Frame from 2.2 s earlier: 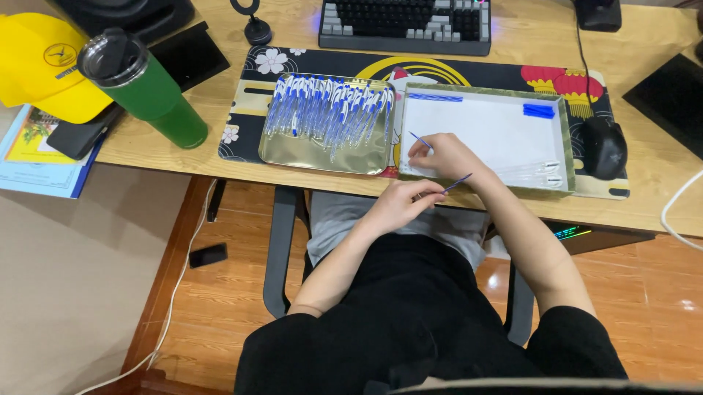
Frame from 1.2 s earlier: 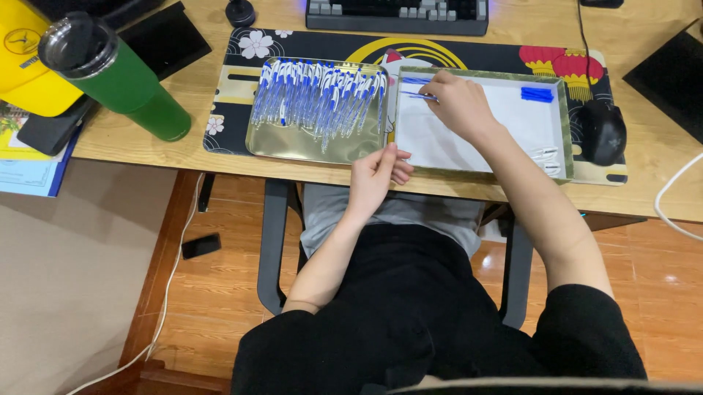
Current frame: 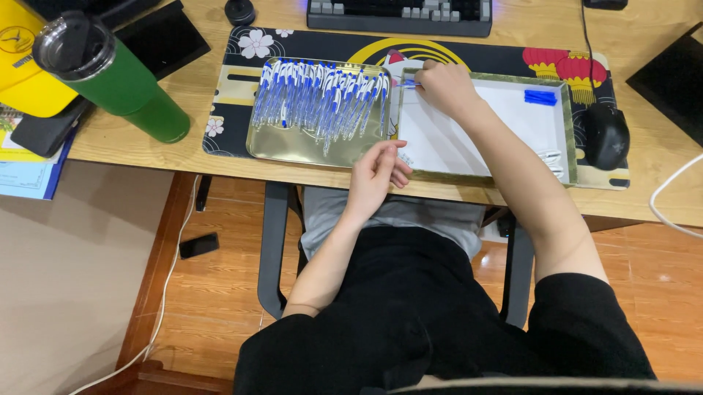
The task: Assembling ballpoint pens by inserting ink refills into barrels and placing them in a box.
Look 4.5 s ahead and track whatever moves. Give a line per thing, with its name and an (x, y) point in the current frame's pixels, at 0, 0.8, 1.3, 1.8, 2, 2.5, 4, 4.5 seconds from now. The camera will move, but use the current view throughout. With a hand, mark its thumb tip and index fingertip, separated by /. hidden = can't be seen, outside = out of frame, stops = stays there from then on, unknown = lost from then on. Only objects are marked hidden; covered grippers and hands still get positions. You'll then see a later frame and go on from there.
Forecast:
blue ink refill: (416, 84) (436, 53) (467, 100) (460, 104) (464, 105) (511, 131) (491, 193) (452, 200)
clear pen barrel with white clip: hidden hidden hidden hidden hidden (461, 146) (427, 183) (421, 168)
blue pen plunger: hidden hidden hidden hidden hidden (502, 137) (436, 156) (405, 150)
left hand: (393, 149)/(407, 146) (381, 142)/(382, 126) (371, 132)/(371, 125) (368, 131)/(369, 125) (364, 127)/(365, 118) (411, 159)/(413, 150) (425, 173)/(439, 169) (420, 168)/(416, 157)
right hand: (419, 83)/(424, 85) (445, 62)/(443, 57) (465, 104)/(460, 99) (461, 111)/(458, 108) (464, 111)/(460, 107) (499, 138)/(484, 120) (481, 181)/(461, 177) (440, 186)/(432, 173)

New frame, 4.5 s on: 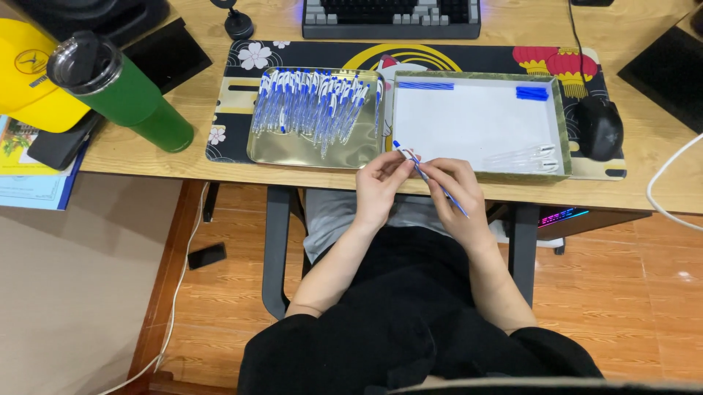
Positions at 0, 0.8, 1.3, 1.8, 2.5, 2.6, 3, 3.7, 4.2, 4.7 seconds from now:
blue ink refill: (443, 190) (466, 174) (456, 169) (484, 166) (500, 167) (487, 173) (473, 176) (472, 177) (492, 171) (456, 173)
clear pen barrel with white clip: (413, 161) (418, 175) (423, 176) (426, 180) (419, 179) (417, 181) (423, 189) (422, 190) (399, 175) (397, 174)
blue pen plunger: (397, 145) (414, 160) (435, 165) (447, 169) (456, 175) (449, 177) (448, 179) (446, 184) (445, 173) (423, 172)
left hand: (413, 163)/(409, 152) (423, 174)/(419, 162) (430, 184)/(423, 170) (431, 185)/(429, 172) (433, 186)/(433, 168) (436, 186)/(436, 173) (434, 193)/(436, 183) (434, 196)/(437, 184) (425, 172)/(430, 172) (427, 173)/(427, 166)
right hand: (431, 178)/(422, 164) (454, 169)/(436, 171) (444, 174)/(432, 167) (453, 167)/(451, 161) (473, 167)/(471, 162) (460, 172)/(457, 167) (455, 172)/(452, 168) (454, 172)/(451, 173) (462, 169)/(462, 165) (433, 179)/(433, 170)

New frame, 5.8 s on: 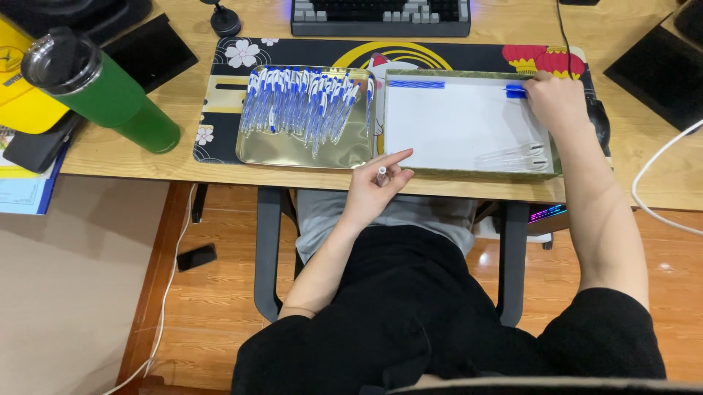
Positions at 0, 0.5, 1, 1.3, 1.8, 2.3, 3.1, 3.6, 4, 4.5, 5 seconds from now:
blue ink refill: (524, 76) (527, 76) (511, 80) (429, 171) (405, 185) (471, 120) (514, 63) (508, 100) (505, 128) (511, 131) (514, 127)
clear pen barrel with white clip: (381, 176) (383, 174) (378, 176) (366, 192) (372, 177) (420, 134) (478, 55) (496, 140) (496, 140) (499, 146) (499, 149)
blue ink refill: hidden hidden hidden hidden hidden hidden (420, 146) (408, 136) (411, 138) stops
left hand: (410, 173)/(411, 153) (411, 173)/(412, 152) (391, 173)/(415, 161) (363, 192)/(401, 163) (345, 168)/(356, 143) (391, 158)/(390, 145) (415, 172)/(415, 163) (403, 166)/(403, 156) (405, 166)/(407, 157) stops
right hand: (531, 91)/(530, 93) (526, 94)/(527, 88) (496, 80)/(501, 77) (416, 181)/(414, 176) (395, 190)/(389, 184) (432, 125)/(433, 122) (462, 68)/(465, 61) (499, 117)/(505, 112) (505, 144)/(507, 147) (507, 147)/(507, 150) (506, 135)/(509, 135)

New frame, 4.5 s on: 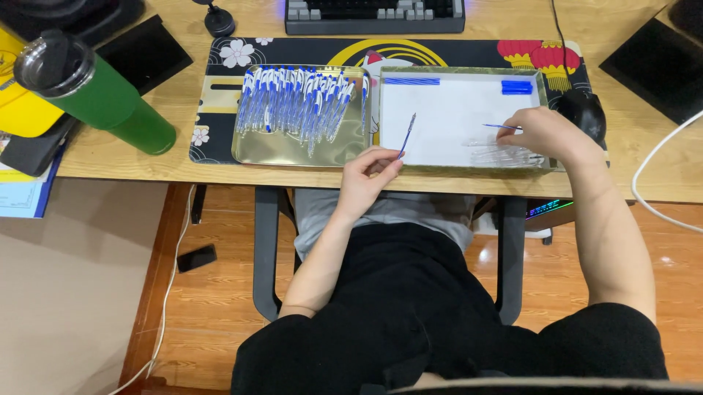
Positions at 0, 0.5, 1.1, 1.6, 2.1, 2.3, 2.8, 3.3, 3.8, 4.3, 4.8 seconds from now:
blue ink refill: (504, 126) (506, 122) (468, 100) (396, 144) (395, 125) (392, 123) (398, 99) (398, 86) (398, 80) (408, 76) (491, 125)
blue ink refill: (408, 136) (408, 135) (412, 147) (381, 124) (382, 129) (378, 129) (397, 104) (397, 93) (396, 83) hidden hidden
left hand: (400, 164)/(401, 156) (399, 164)/(403, 157) (407, 172)/(410, 164) (385, 157)/(389, 148) (383, 153)/(385, 146) (384, 152)/(384, 143) (379, 154)/(387, 143) (374, 152)/(383, 142) (374, 151)/(385, 145) stops
right hand: (500, 142)/(500, 145) (498, 130)/(503, 131) (434, 111)/(427, 109) (394, 153)/(393, 152) (387, 129)/(376, 128) (381, 132)/(377, 128) (402, 106)/(399, 101) (404, 91)/(400, 87) (400, 80)/(409, 77) (410, 74)/(417, 77) (497, 89)/(478, 95)

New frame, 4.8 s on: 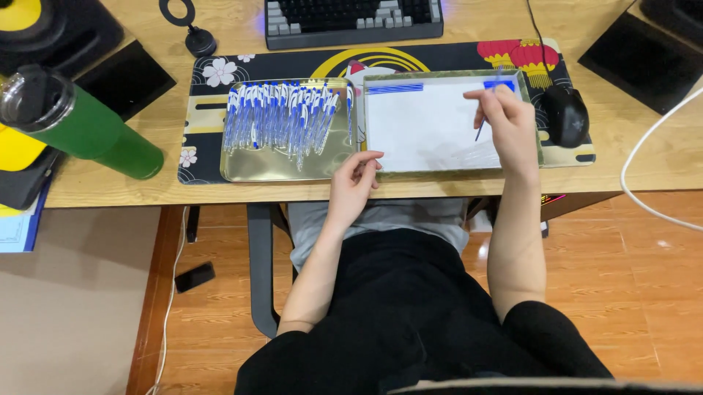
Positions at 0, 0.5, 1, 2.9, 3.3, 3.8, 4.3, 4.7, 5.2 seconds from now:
blue ink refill: (481, 126) (497, 146) (502, 145) (613, 273) (600, 283) (440, 194) (440, 186) (450, 184) (434, 195)
clear pen barrel with white clip: hidden hidden hidden (340, 371) (340, 376) (394, 184) (368, 180) (389, 176) (386, 179)
blue pen plunger: hidden hidden hidden hidden hidden (399, 161) (355, 159) (394, 152) (383, 147)
left hand: (371, 163)/(381, 155) (341, 152)/(345, 145) (332, 152)/(331, 144) (362, 392)/(372, 394) outside/(355, 390) (387, 188)/(400, 182) (392, 189)/(402, 175) (395, 175)/(403, 167) (382, 166)/(386, 156)
right hand: (484, 91)/(466, 97) (500, 138)/(481, 144) (503, 137)/(482, 143) (606, 275)/(693, 276) (638, 358)/(627, 340) (456, 182)/(428, 194) (428, 184)/(414, 191) (437, 176)/(421, 175) (413, 183)/(401, 174)

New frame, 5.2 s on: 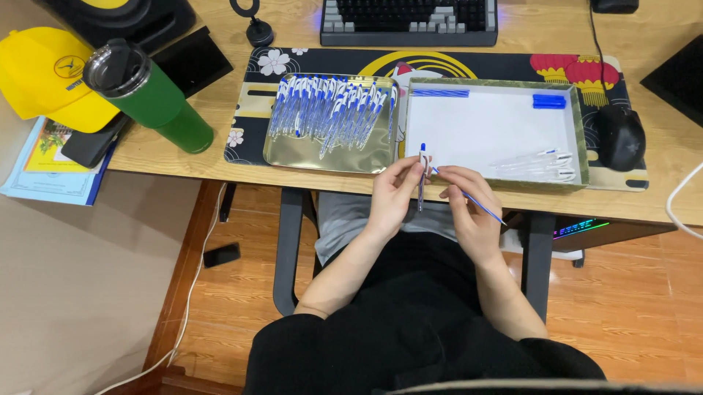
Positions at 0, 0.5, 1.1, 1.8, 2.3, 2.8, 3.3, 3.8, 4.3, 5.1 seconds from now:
blue ink refill: (470, 197) (453, 199) (476, 179) (478, 175) (509, 175) (534, 179) (504, 180) (488, 180) (540, 86) (553, 96)
clear pen barrel with white clip: (422, 179) (424, 169) (434, 184) (432, 182) (438, 184) (438, 187) (438, 192) (432, 185) (420, 174) (424, 174)
blue pen plunger: (423, 147) (409, 149) (432, 169) (451, 170) (463, 173) (485, 175) (466, 184) (455, 171) (499, 141) (551, 104)
left hand: (420, 165)/(424, 156) (425, 169)/(421, 155) (440, 184)/(435, 168) (444, 183)/(435, 172) (446, 186)/(440, 177) (455, 193)/(452, 179) (456, 195)/(457, 190) (452, 188)/(452, 176) (441, 175)/(442, 170) (443, 174)/(446, 170)
right hand: (451, 184)/(439, 174) (435, 184)/(428, 173) (452, 179)/(449, 177) (456, 175)/(449, 166) (465, 170)/(465, 164) (498, 165)/(493, 160) (470, 172)/(470, 168) (457, 174)/(458, 169) (537, 89)/(543, 83) (549, 99)/(559, 97)

